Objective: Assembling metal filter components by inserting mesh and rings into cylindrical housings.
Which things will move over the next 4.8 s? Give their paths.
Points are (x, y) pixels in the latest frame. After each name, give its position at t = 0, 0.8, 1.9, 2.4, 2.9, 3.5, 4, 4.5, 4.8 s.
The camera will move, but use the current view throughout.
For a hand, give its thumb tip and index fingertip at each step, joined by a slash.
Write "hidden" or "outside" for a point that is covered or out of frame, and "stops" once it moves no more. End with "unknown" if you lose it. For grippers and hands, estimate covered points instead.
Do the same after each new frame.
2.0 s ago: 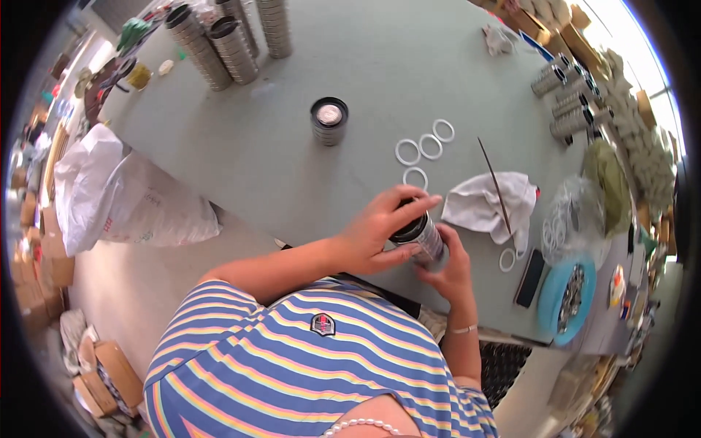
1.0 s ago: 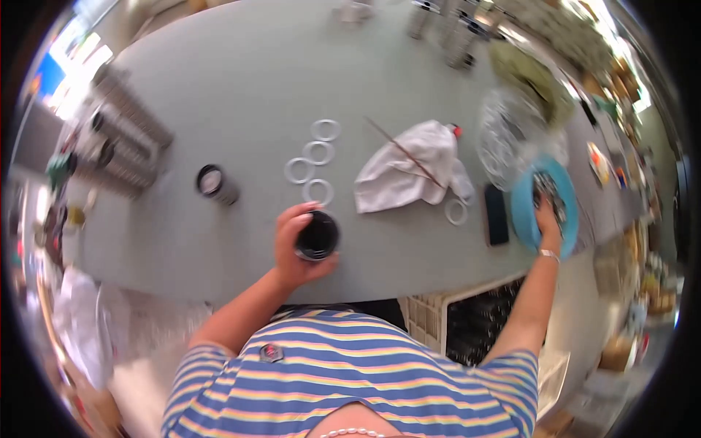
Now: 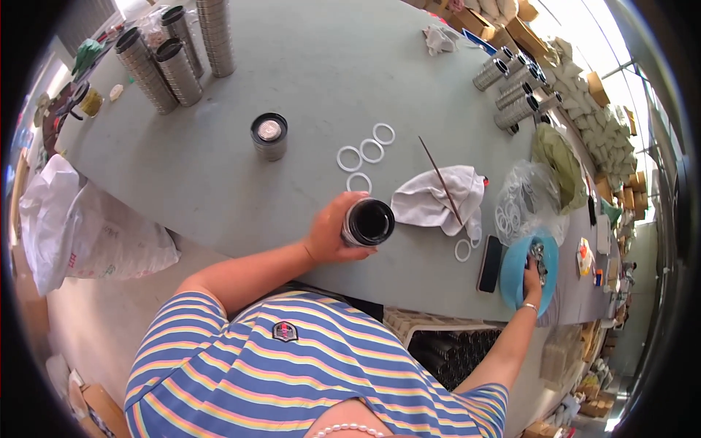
short stack of steel lids: (269, 136) (269, 136) (269, 136) (269, 136) (281, 136) (163, 141) (179, 118) (172, 120) (172, 120)
tall stack of steel lids: (367, 223) (386, 224) (363, 244) stops
round metal mesh filter: hidden hidden hidden hidden hidden hidden hidden (409, 239) (370, 241)
left hand: (375, 250)/(365, 196) (380, 255)/(372, 200) (373, 272)/(372, 208) (371, 268)/(368, 205) (293, 158)/(269, 122) (179, 148)/(159, 137) (197, 120)/(170, 101) (183, 131)/(148, 117) (359, 281)/(367, 210)
right hand: (520, 266)/(524, 253) (558, 270)/(563, 275) (392, 249)/(401, 241) (406, 242)/(403, 238) (419, 239)/(415, 232) (419, 236)/(416, 232) (417, 238)/(414, 232) (406, 255)/(406, 245) (371, 262)/(372, 246)

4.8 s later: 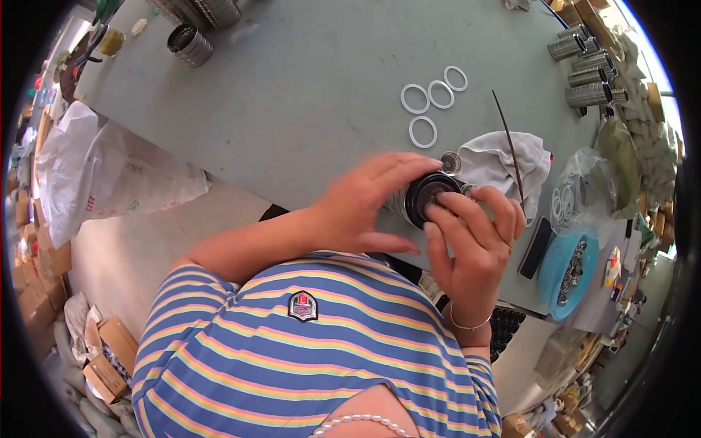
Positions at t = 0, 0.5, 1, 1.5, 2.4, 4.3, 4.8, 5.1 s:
tall stack of steel lids: (422, 199) (418, 207) (417, 204) (416, 203) (396, 196) (396, 196) (407, 193) (407, 195)
black and steel lid: hidden hidden hidden hidden (432, 190) (365, 96) stops
round metal mesh filter: (434, 201) (436, 209) (435, 206) (431, 201) (430, 189) (365, 96) stops
round metal mesh filter: hidden hidden hidden hidden hidden (467, 193) (422, 193) (419, 195)
left hand: (412, 246)/(436, 163) (418, 237)/(447, 175) (416, 235)/(445, 175) (418, 235)/(445, 173) (417, 225)/(425, 136) (378, 181)/(373, 116) (412, 227)/(428, 166) (411, 226)/(430, 167)
right hand: (431, 227)/(437, 209) (426, 237)/(431, 216) (419, 235)/(436, 221) (413, 236)/(428, 207) (454, 226)/(464, 201) (460, 210)/(468, 204) (426, 219)/(428, 212) (399, 223)/(415, 200)

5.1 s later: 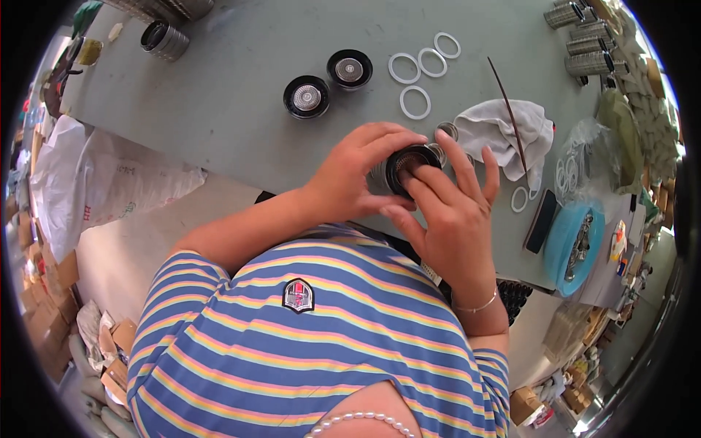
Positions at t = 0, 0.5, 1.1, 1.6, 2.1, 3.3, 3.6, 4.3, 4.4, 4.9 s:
black and steel lid: hidden hidden hidden hidden (285, 132) (246, 128) stops
black and steel lid: hidden hidden hidden hidden (332, 131) (332, 139) (339, 151) (397, 174) (388, 175) hidden
black and steel lid: hidden hidden hidden hidden hidden (390, 164) (391, 164) (479, 166) (475, 167) hidden
round metal mesh filter: (413, 171) (349, 127) (294, 110) (259, 101) hidden hidden hidden hidden hidden hidden
round metal mesh filter: hidden (466, 167) (417, 172) (404, 170) (286, 132) (246, 129) stops
round metal mesh filter: (436, 154) (436, 154) (436, 154) (438, 154) (439, 153) (390, 164) (392, 165) hidden hidden hidden
round metal mesh filter: (447, 131) (447, 131) (447, 131) (447, 131) (447, 131) (443, 148) (444, 159) (444, 159) (444, 159) (454, 158)
left hand: (408, 204)/(424, 141) (362, 169)/(355, 97) (340, 158)/(314, 91) (399, 202)/(411, 137) (302, 154)/(278, 104) (333, 164)/(326, 150) (332, 162)/(327, 154) (378, 188)/(381, 170) (372, 161)/(376, 142) (397, 198)/(398, 144)
right hand: (394, 203)/(410, 177) (471, 185)/(479, 170) (422, 194)/(423, 186) (388, 201)/(402, 177) (434, 173)/(437, 164) (438, 166)/(442, 153) (390, 191)/(413, 142) (461, 166)/(488, 144) (454, 168)/(472, 152) (459, 171)/(463, 166)

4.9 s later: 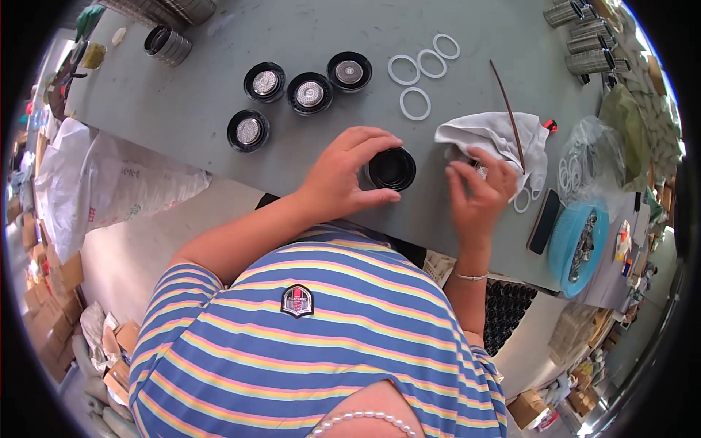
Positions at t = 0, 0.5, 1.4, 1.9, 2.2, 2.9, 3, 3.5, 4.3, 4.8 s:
black and steel lid: hidden hidden (345, 127) (350, 119) (350, 119) (364, 111) (355, 118) (374, 32) stops
white cloth: (498, 138) (498, 138) (496, 140) (559, 142) (546, 143) stops
round metal mesh filter: (455, 158) (414, 161) hidden hidden hidden hidden hidden hidden hidden hidden
left hand: (397, 198)/(397, 144) (395, 198)/(399, 146) (335, 130)/(348, 109) (311, 117)/(311, 125) (327, 136)/(334, 121) (347, 109)/(350, 118) (334, 113)/(337, 122) (291, 171)/(258, 136) (391, 108)/(368, 50) (396, 191)/(406, 146)
right hand: (460, 170)/(465, 165) (424, 181)/(427, 170) (471, 156)/(483, 143) (581, 155)/(586, 155) (571, 208)/(575, 204) (567, 242)/(570, 235) (567, 238)/(570, 230) (570, 239)/(573, 231) (571, 237)/(573, 237) (566, 213)/(564, 214)

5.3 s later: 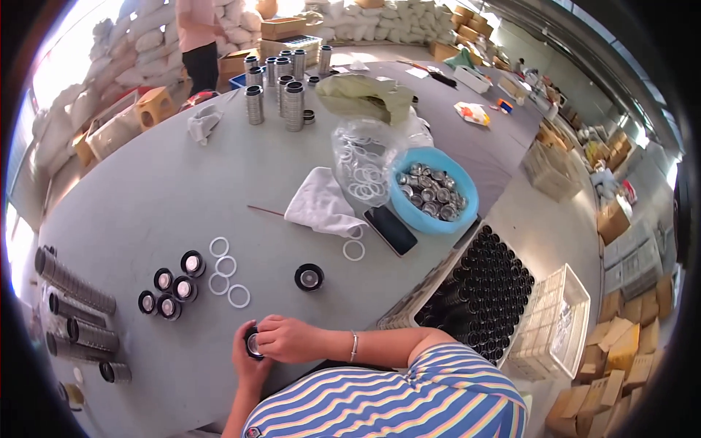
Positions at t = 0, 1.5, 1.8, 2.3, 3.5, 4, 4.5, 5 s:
black and steel lid: hidden hidden (216, 348) (184, 350) stops
black and steel lid: hidden hidden (279, 330) (277, 329) (278, 336) (276, 335) stops
left hand: (276, 349)/(253, 325) (288, 340)/(264, 315) (208, 329)/(223, 335) (163, 333)/(175, 350) (285, 350)/(259, 325) (283, 348)/(256, 323) (284, 354)/(259, 328) (286, 353)/(261, 327)
right hand: (270, 355)/(271, 352) (278, 349)/(265, 334) (283, 349)/(261, 322) (439, 181)/(442, 175) (313, 328)/(306, 325) (278, 351)/(271, 341) (281, 361)/(273, 346) (277, 356)/(274, 345)

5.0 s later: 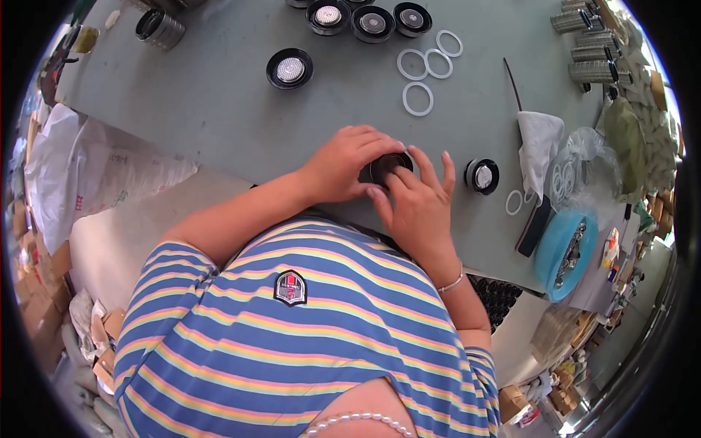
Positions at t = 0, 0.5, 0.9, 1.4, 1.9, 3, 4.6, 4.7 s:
black and steel lid: (482, 175) (477, 176) (397, 156) (368, 44) (374, 45) stops
black and steel lid: (289, 69) (289, 69) (290, 55) outside stops
black and steel lid: (388, 168) (314, 125) (307, 95) (312, 23) (315, 29) stops
tall stack of steel lids: (593, 71) (593, 71) (593, 71) (593, 71) (593, 71) (562, 82) (520, 257) (521, 259)
left hand: (380, 192)/(400, 151) (306, 114)/(276, 119) (332, 121)/(281, 46) (331, 38)/(292, 3) (432, 182)/(444, 176) (436, 154)/(443, 136) (425, 213)/(438, 144) (427, 214)/(441, 145)
right hand: (376, 190)/(385, 176) (461, 183)/(483, 165) (380, 178)/(415, 137) (363, 69)/(384, 35) (551, 79)/(560, 97) (503, 86)/(520, 91) (547, 229)/(552, 224) (549, 230)/(553, 225)

